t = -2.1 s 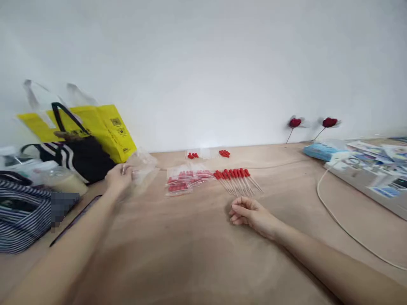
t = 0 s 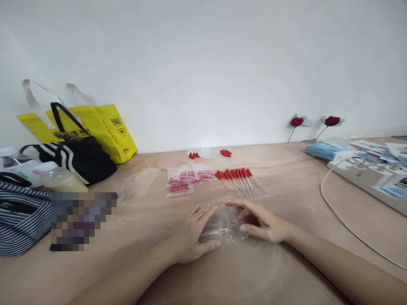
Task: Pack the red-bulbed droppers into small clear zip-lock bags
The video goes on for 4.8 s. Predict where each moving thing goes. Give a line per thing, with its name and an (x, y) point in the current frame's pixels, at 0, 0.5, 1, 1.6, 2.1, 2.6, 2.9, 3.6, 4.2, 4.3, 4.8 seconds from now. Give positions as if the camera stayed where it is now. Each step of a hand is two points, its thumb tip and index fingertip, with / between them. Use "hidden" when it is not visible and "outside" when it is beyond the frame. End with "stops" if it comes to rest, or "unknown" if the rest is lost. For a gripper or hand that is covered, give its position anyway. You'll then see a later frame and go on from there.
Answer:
red-bulbed dropper: (256, 180) (255, 179) (254, 186) (252, 199) (229, 220) (222, 230) (226, 231) stops
red-bulbed dropper: (251, 181) (251, 181) (251, 181) (251, 181) (251, 181) (251, 181) (251, 181) (258, 181) (263, 195) (261, 198) (236, 217)
left hand: (219, 245)/(219, 208) (219, 247)/(221, 212) (220, 246)/(221, 212) (220, 244)/(221, 211) (223, 243)/(222, 206) (205, 249)/(209, 220) (211, 247)/(217, 217) (211, 247)/(217, 218) (211, 245)/(216, 218) (210, 246)/(216, 218) (209, 242)/(217, 215)
right hand: (242, 225)/(229, 203) (252, 179)/(255, 177) unknown

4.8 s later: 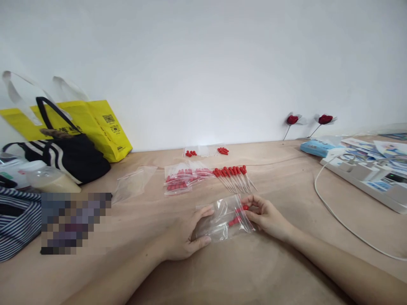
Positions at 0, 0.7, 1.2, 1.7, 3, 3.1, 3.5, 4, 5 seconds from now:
red-bulbed dropper: (234, 213) (222, 223) stops
red-bulbed dropper: (249, 179) (249, 179) (248, 177) (260, 183) (222, 218) (222, 219) (224, 221) stops
red-bulbed dropper: (244, 180) (244, 180) (244, 180) (244, 180) (244, 180) (244, 180) (244, 180) (250, 176) (237, 205)
right hand: (239, 212)/(241, 208) (235, 216)/(235, 226) (243, 168)/(246, 169) (263, 168)/(261, 169) (238, 211)/(235, 213) (238, 210)/(236, 214) (243, 200)/(245, 204) (246, 172)/(247, 165) (244, 200)/(247, 198)

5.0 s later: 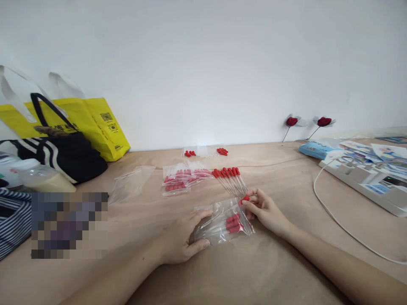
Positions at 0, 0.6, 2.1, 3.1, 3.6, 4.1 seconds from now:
red-bulbed dropper: (237, 208) (221, 220) (221, 220) hidden hidden hidden
red-bulbed dropper: (242, 180) (242, 180) (257, 197) (223, 215) stops
right hand: (243, 201)/(246, 200) (236, 209)/(236, 213) (268, 178)/(267, 180) (235, 204)/(238, 205) (240, 199)/(246, 210) (237, 212)/(245, 204)

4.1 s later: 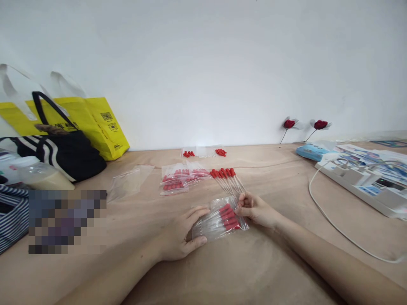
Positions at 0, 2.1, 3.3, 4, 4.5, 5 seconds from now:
clear zip-lock bag: (220, 219) (253, 178) stops
clear zip-lock bag: hidden (188, 205) (215, 221) (218, 223) stops
left hand: (204, 240)/(212, 213) (154, 227)/(172, 214) (209, 221)/(214, 205) (214, 233)/(212, 208) (218, 239)/(218, 208) (217, 240)/(218, 209)
right hand: (234, 211)/(242, 204) (257, 180)/(264, 182) (232, 242)/(224, 235) (238, 254)/(223, 232) (233, 171)/(234, 173) (246, 161)/(247, 167)

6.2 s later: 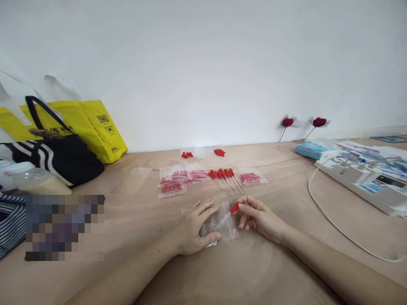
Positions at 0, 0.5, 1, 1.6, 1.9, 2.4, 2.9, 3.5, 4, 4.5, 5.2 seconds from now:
red-bulbed dropper: (226, 218) (223, 222) (222, 220) (211, 223) stops
red-bulbed dropper: (236, 180) (236, 180) (236, 180) (236, 180) (234, 178) (236, 175) (246, 201) (220, 223) (212, 227) stops
red-bulbed dropper: hidden hidden hidden hidden hidden hidden (235, 181) (235, 181) (235, 181) (236, 179) (251, 198)
left hand: (218, 238)/(219, 209) (218, 242)/(219, 214) (202, 246)/(210, 220) (204, 245)/(210, 220) (203, 245)/(209, 220) (203, 247)/(208, 221) (204, 244)/(209, 218) stops
right hand: (238, 206)/(240, 207) (240, 218)/(239, 216) (239, 218)/(239, 217) (233, 209)/(235, 213) (224, 171)/(226, 170) (234, 157)/(234, 165) (257, 182)/(255, 189) (235, 220)/(232, 213) (231, 213)/(233, 209) (233, 171)/(231, 172) (256, 180)/(256, 179)

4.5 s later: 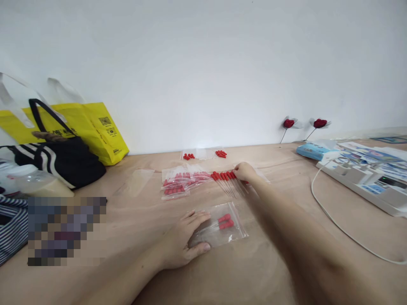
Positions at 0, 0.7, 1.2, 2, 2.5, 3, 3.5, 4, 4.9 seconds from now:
red-bulbed dropper: (238, 180) (255, 200) (258, 201) (236, 217) (221, 224) (217, 229) stops
red-bulbed dropper: hidden (239, 184) (239, 184) (239, 184) (239, 184) (239, 184) (239, 183) (236, 190) (227, 210)
left hand: (207, 247)/(212, 218) (207, 246)/(211, 217) (206, 245)/(211, 216) (207, 246)/(211, 215) (207, 245)/(210, 215) (207, 244)/(211, 216) (208, 245)/(212, 219) (208, 246)/(212, 220) (206, 246)/(208, 209)
right hand: (235, 173)/(233, 174) (260, 181)/(259, 181) (270, 187)/(269, 186) (250, 209)/(250, 210) (234, 221)/(234, 223) (231, 228)/(235, 229) (235, 175)/(237, 174) unknown

